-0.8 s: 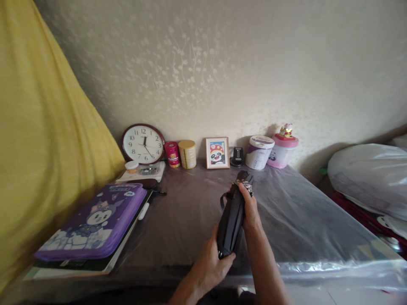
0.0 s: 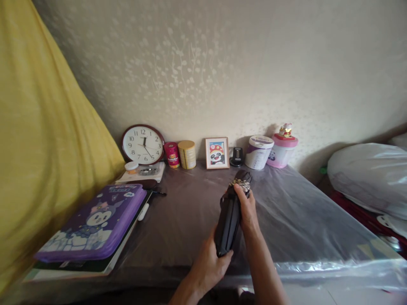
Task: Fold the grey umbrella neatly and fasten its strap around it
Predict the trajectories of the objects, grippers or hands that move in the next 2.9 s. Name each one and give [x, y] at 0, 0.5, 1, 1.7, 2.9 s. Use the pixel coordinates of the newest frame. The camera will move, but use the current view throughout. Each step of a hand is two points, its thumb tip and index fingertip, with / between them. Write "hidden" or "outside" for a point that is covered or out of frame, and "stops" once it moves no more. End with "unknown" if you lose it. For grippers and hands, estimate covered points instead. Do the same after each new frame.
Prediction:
dark grey folding umbrella: [230, 213] [230, 214] [231, 213] [222, 211] [217, 207]
right hand: [237, 186]/[236, 185] [238, 186]/[236, 185] [238, 185]/[237, 184] [225, 188]/[226, 188] [218, 191]/[218, 189]

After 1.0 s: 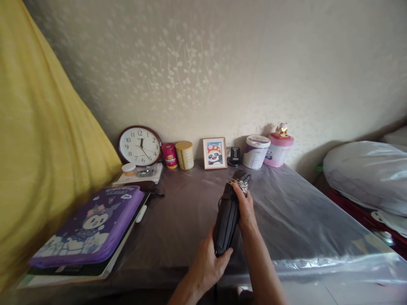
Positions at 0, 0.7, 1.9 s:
dark grey folding umbrella: [229, 213] [220, 210] [215, 207]
right hand: [235, 185]/[234, 184] [222, 188]/[224, 188] [215, 191]/[216, 189]

